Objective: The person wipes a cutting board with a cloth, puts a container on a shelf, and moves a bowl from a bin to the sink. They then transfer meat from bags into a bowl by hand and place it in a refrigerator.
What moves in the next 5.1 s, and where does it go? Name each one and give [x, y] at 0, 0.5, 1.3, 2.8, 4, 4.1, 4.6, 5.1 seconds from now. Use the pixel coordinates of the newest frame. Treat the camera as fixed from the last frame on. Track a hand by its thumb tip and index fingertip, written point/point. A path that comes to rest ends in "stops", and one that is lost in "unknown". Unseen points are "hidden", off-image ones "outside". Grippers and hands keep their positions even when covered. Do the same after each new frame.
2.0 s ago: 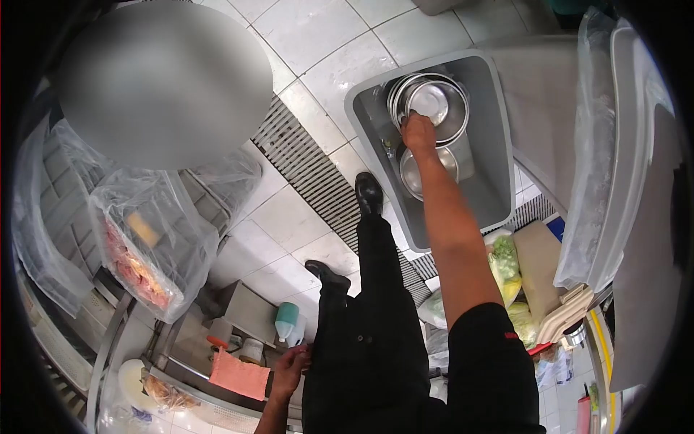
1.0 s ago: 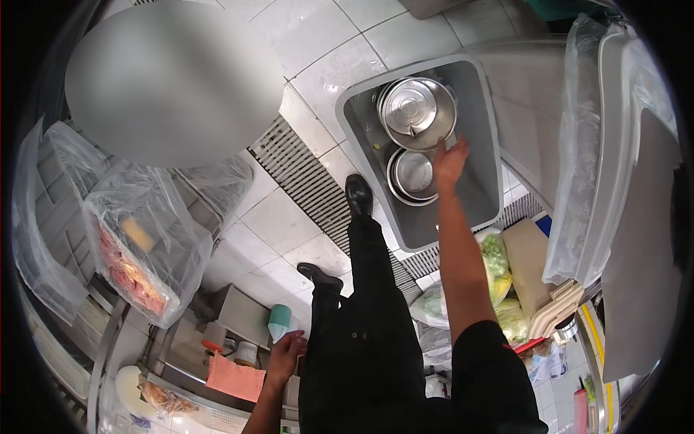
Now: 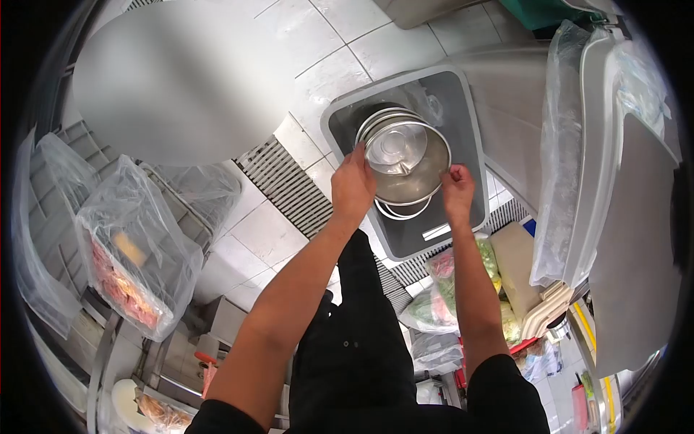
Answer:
medium steel pot: [407, 163] [395, 158] [431, 178] [431, 185] [431, 185] [431, 185] hidden hidden
large steel pot: hidden hidden [386, 130] [396, 138] [302, 202] [214, 237] outside outside
left hand: [365, 161]/[360, 138] [358, 174]/[350, 158] [379, 154]/[373, 154] [370, 138]/[361, 134] [282, 248]/[278, 229] [195, 279]/[234, 254] outside outside
right hand: [443, 170]/[445, 168] [435, 151]/[440, 150] [461, 192]/[458, 189] [426, 131]/[433, 125] [455, 205]/[447, 200] [435, 235]/[434, 229] [348, 362]/[354, 352] [240, 429]/[242, 426]

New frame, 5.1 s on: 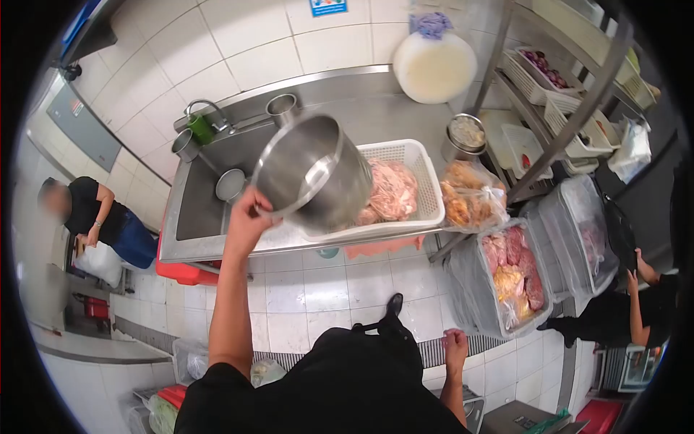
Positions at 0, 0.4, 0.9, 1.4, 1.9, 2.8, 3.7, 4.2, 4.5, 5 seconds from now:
large steel pot: [312, 176] [262, 142] [272, 139] [296, 127] [299, 130] [294, 134] [390, 195] [384, 201] stops
white plastic basket: [380, 190] [380, 190] [365, 191] [365, 193] [364, 192] [369, 136] [349, 139] stops
plastic bag of raw meat: [391, 189] [391, 189] [391, 189] [391, 189] [391, 189] [391, 189] [391, 189] [370, 135] [342, 132] [337, 134]
left hand: [278, 220]/[267, 211] [270, 170]/[257, 174] [278, 161]/[267, 161] [288, 149]/[281, 136] [290, 152]/[283, 144] [259, 162]/[253, 149] [329, 142]/[333, 129] [356, 132]/[366, 119] [338, 105]/[337, 105] [331, 137]/[323, 127]
right hand: [450, 331]/[447, 332] [444, 238]/[445, 238] [384, 197]/[387, 196] [370, 208]/[375, 207] [372, 212]/[382, 203] [357, 157]/[359, 151] [419, 190]/[425, 184] [434, 196]/[438, 196] [411, 166]/[413, 166] [341, 133]/[351, 116]

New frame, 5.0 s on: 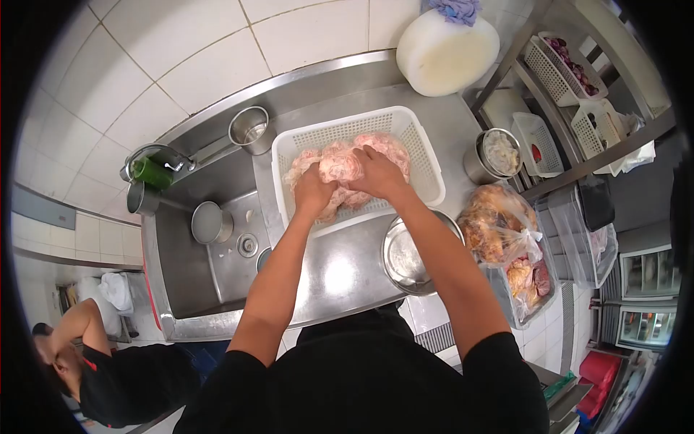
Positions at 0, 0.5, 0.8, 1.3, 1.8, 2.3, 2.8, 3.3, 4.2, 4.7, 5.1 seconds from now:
plastic bag of raw meat: [340, 166] [338, 163] [335, 162] [343, 167] [397, 147] [436, 224] [427, 244] [428, 239] [426, 238] [433, 238] [429, 233]
left hand: [339, 182]/[322, 164] [338, 171]/[325, 160] [342, 164]/[321, 147] [333, 190]/[324, 179] [360, 141]/[373, 125] [427, 202]/[431, 196] [438, 224]/[439, 221] [428, 215]/[430, 222] [445, 214]/[443, 214] [451, 216]/[450, 213] [433, 210]/[435, 203]
right hand: [354, 177]/[362, 146] [351, 158]/[354, 138] [349, 163]/[344, 146] [362, 134]/[361, 131] [437, 171]/[428, 128] [447, 212]/[450, 193] [445, 217]/[436, 223] [444, 217]/[438, 222] [437, 226]/[429, 218] [450, 234]/[444, 216] [448, 227]/[441, 214]

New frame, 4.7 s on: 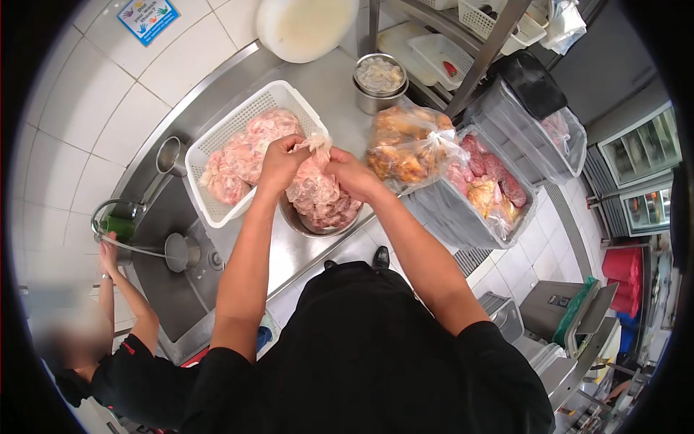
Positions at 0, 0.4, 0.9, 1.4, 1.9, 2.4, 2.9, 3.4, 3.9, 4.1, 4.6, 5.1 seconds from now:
plastic bag of raw meat: [313, 176] [308, 173] [302, 171] [390, 153] [604, 397] hidden hidden hidden hidden hidden hidden hidden
plastic bag of raw meat: [245, 155] [245, 155] [245, 155] [245, 155] [245, 155] [245, 155] [254, 157] [233, 142] [239, 159] [232, 158] [227, 166] [226, 166]
left hand: [312, 147]/[313, 146] [292, 149]/[293, 144] [290, 148]/[293, 144] [268, 130]/[271, 121] [273, 122]/[278, 117] [209, 140]/[216, 136] [256, 172]/[246, 152] [216, 140]/[218, 132] [221, 165]/[211, 147] [212, 161]/[211, 154] [210, 174]/[208, 168] [211, 170]/[197, 163]
right hand: [321, 164]/[312, 152] [317, 160]/[310, 151] [316, 164]/[309, 158] [400, 151]/[402, 136] [609, 399]/[608, 398] [501, 355]/[501, 358] [472, 270]/[474, 268] [338, 126]/[338, 119] [235, 161]/[239, 142] [224, 158]/[228, 139] [225, 153]/[220, 142] [218, 147]/[218, 143]

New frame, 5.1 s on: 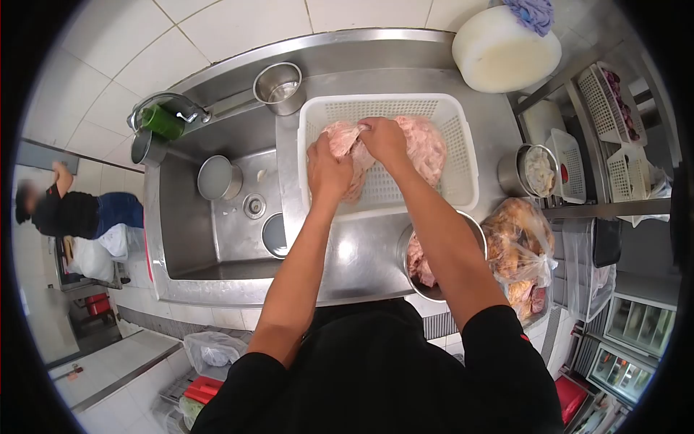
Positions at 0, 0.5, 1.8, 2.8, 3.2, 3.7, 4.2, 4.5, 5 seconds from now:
plastic bag of raw meat: [346, 143] [350, 154] [458, 268] [476, 252] [551, 309] outside hidden hidden hidden
left hand: [345, 152]/[328, 130] [335, 183]/[317, 154] [443, 261]/[439, 258] [461, 215]/[468, 200] [439, 175]/[438, 166] [448, 154]/[439, 146] [429, 137]/[425, 131] [420, 161]/[430, 137] [414, 150]/[421, 131]
right hand: [364, 129]/[363, 121] [377, 122]/[371, 115] [466, 259]/[461, 251] [481, 232]/[479, 220] [552, 311]/[558, 304] outside [463, 414]/[459, 410] [514, 380]/[512, 376] [543, 250]/[543, 239]

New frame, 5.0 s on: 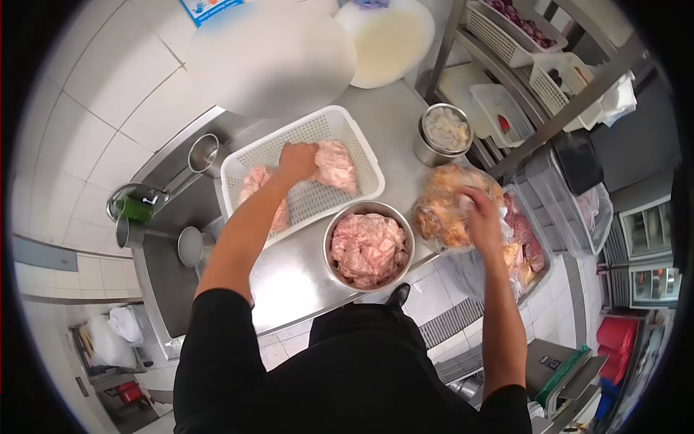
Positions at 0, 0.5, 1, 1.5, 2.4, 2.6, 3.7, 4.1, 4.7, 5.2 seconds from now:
plastic bag of raw meat: [333, 165] [322, 185] [325, 190] [332, 187] [298, 150] [330, 177] [375, 247] [376, 241] [377, 200] [449, 210]
left hand: [312, 165]/[314, 147] [307, 178]/[301, 165] [303, 181]/[300, 170] [304, 190]/[314, 180] [235, 150]/[253, 134] [283, 149]/[293, 144] [377, 226]/[371, 234] [372, 255]/[371, 244] [382, 214]/[378, 213] [351, 171]/[357, 166]
right hand: [466, 199]/[463, 189] [325, 180]/[334, 159] [316, 177]/[321, 160] [326, 169]/[326, 161] [305, 161]/[296, 128] [332, 194]/[331, 156] [393, 190]/[396, 212] [397, 214]/[399, 221] [400, 213]/[399, 203] [469, 218]/[473, 204]

